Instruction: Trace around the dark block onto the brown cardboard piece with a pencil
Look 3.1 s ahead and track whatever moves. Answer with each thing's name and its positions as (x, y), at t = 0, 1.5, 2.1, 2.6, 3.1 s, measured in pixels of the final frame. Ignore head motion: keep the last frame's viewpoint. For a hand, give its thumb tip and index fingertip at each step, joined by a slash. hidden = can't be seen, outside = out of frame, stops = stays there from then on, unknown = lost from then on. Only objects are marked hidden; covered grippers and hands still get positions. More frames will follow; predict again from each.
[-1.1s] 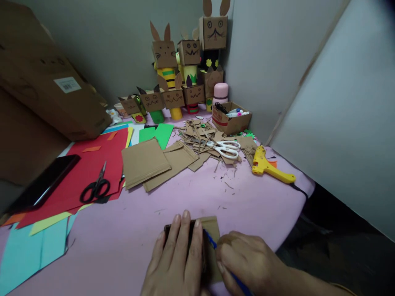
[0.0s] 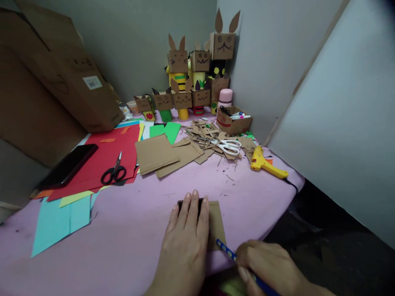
blue pencil: (248, 270) (221, 218) (219, 218) (246, 225) (232, 280)
left hand: (192, 229)/(206, 201) (195, 233)/(207, 201) (195, 231)/(206, 202) (201, 236)/(208, 210) (205, 241)/(209, 215)
right hand: (244, 258)/(241, 280) (215, 241)/(216, 219) (206, 240)/(215, 224) (232, 230)/(224, 215) (209, 272)/(214, 288)

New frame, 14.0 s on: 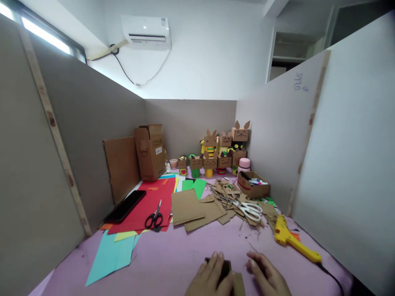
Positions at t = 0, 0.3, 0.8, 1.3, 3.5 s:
left hand: (222, 290)/(232, 276) (217, 294)/(231, 275) outside/(232, 276) outside/(232, 274) unknown
right hand: (249, 262)/(245, 259) (248, 265)/(244, 265) (247, 268)/(244, 269) (247, 266)/(244, 269) (296, 243)/(297, 232)

